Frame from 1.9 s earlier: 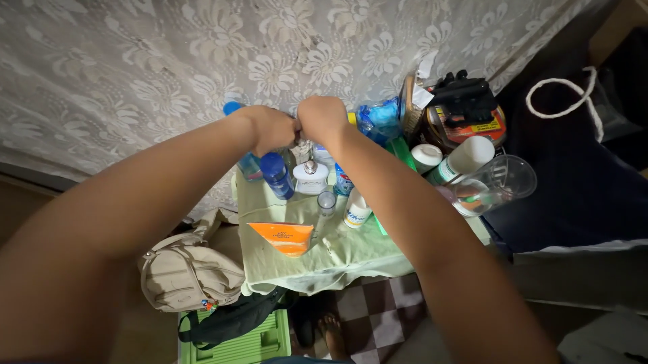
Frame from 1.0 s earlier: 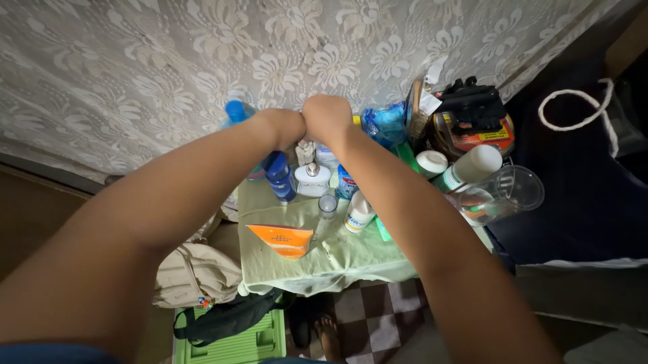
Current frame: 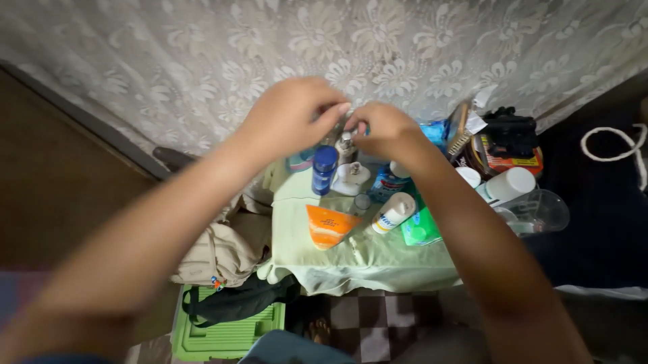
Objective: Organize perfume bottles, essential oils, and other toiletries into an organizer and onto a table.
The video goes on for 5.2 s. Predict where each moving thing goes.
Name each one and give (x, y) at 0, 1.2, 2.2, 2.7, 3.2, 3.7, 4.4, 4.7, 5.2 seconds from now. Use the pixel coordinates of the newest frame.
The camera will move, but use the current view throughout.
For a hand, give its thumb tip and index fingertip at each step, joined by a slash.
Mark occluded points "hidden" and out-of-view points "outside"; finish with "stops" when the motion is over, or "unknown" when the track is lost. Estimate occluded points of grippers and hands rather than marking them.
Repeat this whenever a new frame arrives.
orange tube: (329, 226) (297, 111) (269, 127) stops
light blue Hygienix bottle: (301, 159) (274, 166) (280, 169) (284, 166) (266, 158) stops
dark blue spray bottle: (323, 170) (323, 170) (316, 184) (301, 191) (282, 195) stops
small clear bottle: (359, 206) (359, 206) (359, 206) (359, 206) (359, 206) (359, 206) (331, 205) (335, 208) (343, 214)
left hand: (341, 123)/(343, 122) (296, 117)/(292, 106) (285, 181)/(276, 160) (288, 173)/(279, 149) (285, 198)/(263, 167) (261, 238)/(244, 212) (239, 274)/(224, 250) (242, 279)/(230, 256) (239, 278)/(228, 258)
right hand: (355, 139)/(353, 128) (292, 155)/(291, 131) (329, 185)/(319, 163) (319, 189)/(308, 166) (364, 162)/(362, 140) (338, 179)/(338, 166) (338, 188)/(341, 181) (328, 198)/(337, 182) (337, 222)/(344, 203)

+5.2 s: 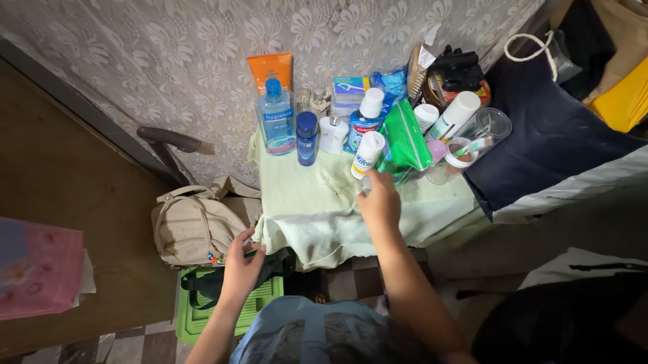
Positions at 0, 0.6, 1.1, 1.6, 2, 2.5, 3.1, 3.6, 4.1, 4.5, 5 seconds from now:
dark blue spray bottle: (306, 139) (306, 139) (306, 139) (321, 133) (333, 135) (324, 156) (324, 156) (324, 156) (324, 156) hidden hidden
white perfume bottle: (332, 134) (332, 134) (334, 145) (341, 159) (345, 158) (344, 175) (344, 175) (344, 175) (344, 175) hidden hidden
wooden door: hidden hidden hidden hidden hidden (592, 357) (592, 357) outside outside (539, 327) hidden
left hand: (264, 248)/(253, 230) (267, 256)/(259, 238) (308, 192)/(302, 175) (335, 160)/(317, 149) (340, 161)/(324, 147) (329, 249)/(322, 231) (338, 322)/(349, 301) (291, 181)/(272, 164) (309, 169)/(295, 144) outside outside
right hand: (359, 194)/(366, 175) (361, 194)/(390, 172) (345, 150)/(351, 129) (340, 162)/(353, 150) (342, 164)/(354, 154) (379, 258)/(374, 249) outside outside outside outside outside

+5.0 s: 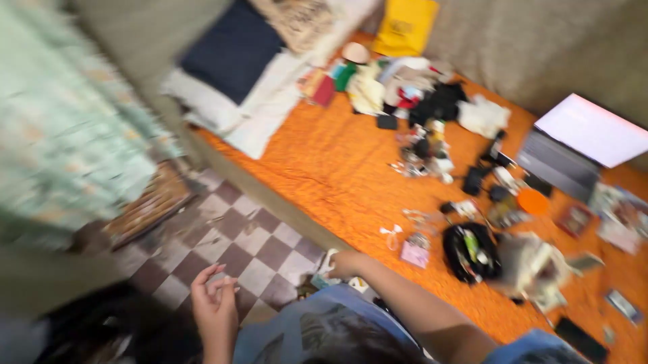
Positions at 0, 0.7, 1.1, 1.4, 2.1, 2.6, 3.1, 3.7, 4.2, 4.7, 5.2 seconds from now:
left hand: (231, 281)/(217, 267) (318, 158)/(319, 146) (334, 142)/(336, 143) (341, 156)/(351, 159) (394, 167)/(396, 168) (430, 223)/(433, 224) (492, 344)/(499, 343) (490, 337)/(499, 330) (378, 208)/(384, 202) (387, 190)/(395, 182) (427, 191)/(438, 177)
right hand: (328, 279)/(330, 266) (366, 264)/(367, 276) (351, 240)/(353, 234) (339, 229)/(345, 230) (347, 323)/(350, 319) (402, 356)/(411, 336) outside outside (393, 362)/(403, 362) (364, 292)/(376, 294) (378, 314)/(387, 323)

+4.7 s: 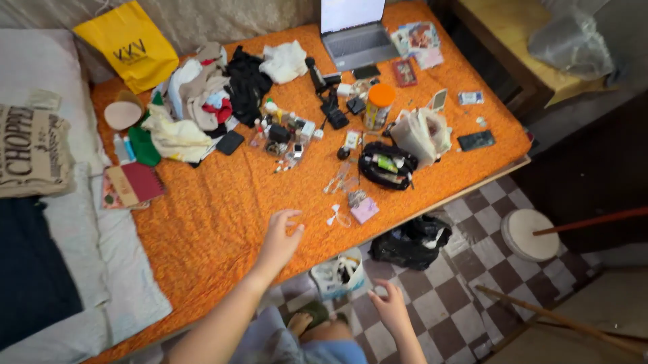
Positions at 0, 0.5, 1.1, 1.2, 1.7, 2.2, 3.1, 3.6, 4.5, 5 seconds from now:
white smartwatch: (298, 149) (298, 149) (298, 149) (298, 149) (298, 149) (298, 149) (309, 128) (315, 118) (271, 94) (268, 105)
left hand: (302, 227)/(299, 213) (329, 194)/(322, 173) (330, 149)/(333, 131) (317, 134)/(323, 117) (231, 81)/(233, 60) (264, 91)/(263, 70) (264, 83)/(265, 84) (271, 109)/(272, 110) (266, 93)/(264, 92) (263, 99)/(261, 97)
right hand: (371, 294)/(377, 282) (393, 290)/(402, 284) (368, 239)/(378, 241) (354, 238)/(364, 242) (326, 182)/(333, 190) (323, 135)/(324, 131) (306, 133)/(315, 114) (309, 127)/(322, 115) (270, 100)/(275, 89) (272, 108)/(278, 100)

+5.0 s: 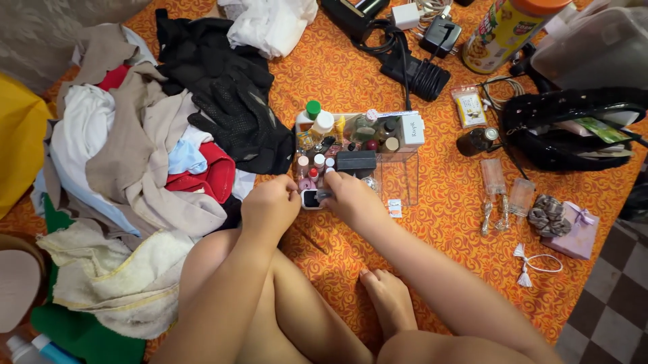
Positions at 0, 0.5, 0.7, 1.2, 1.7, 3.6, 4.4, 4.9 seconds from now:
white smartwatch: (312, 198) (312, 193) (313, 194) (317, 192) (323, 192) hidden hidden hidden
black charger block: (440, 36) (440, 36) (440, 36) (440, 36) (440, 36) (409, 45) hidden hidden
white charger with coiled beige cable: (419, 12) (419, 12) (419, 12) (419, 12) (419, 12) (419, 12) (392, 27) (394, 41)
left hand: (296, 190)/(293, 188) (311, 200)/(305, 184) (309, 200)/(301, 188) (312, 198)/(303, 185) (317, 193)/(306, 181) unknown
right hand: (324, 202)/(329, 183) (324, 196)/(326, 188) (319, 200)/(327, 191) (322, 202)/(329, 188) (331, 206)/(340, 185) (411, 68)/(421, 40) (380, 79)/(391, 44) (391, 84)/(401, 60)

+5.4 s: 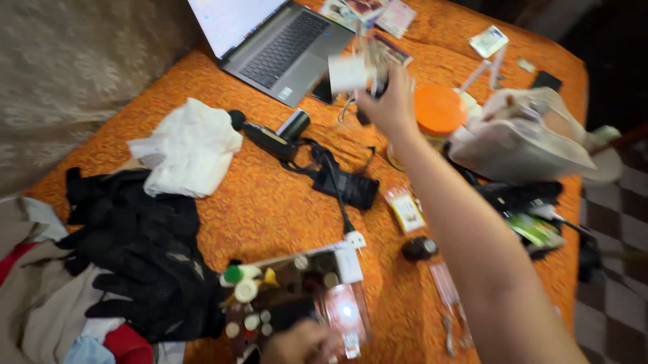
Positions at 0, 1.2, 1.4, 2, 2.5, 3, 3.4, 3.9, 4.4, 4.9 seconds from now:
black charger block: (373, 91) outside outside outside outside outside (454, 316) (427, 318) (433, 319) (439, 308)
white charger with coiled beige cable: (357, 69) outside outside outside outside stops
thin white cable: (346, 108) outside outside outside outside outside outside outside outside outside
left hand: (319, 359)/(320, 349) outside outside outside outside outside outside outside outside outside
right hand: (358, 93)/(381, 70) outside outside outside outside outside (464, 278)/(450, 273) (429, 295)/(438, 273) (435, 297)/(457, 280) (425, 290)/(460, 286)

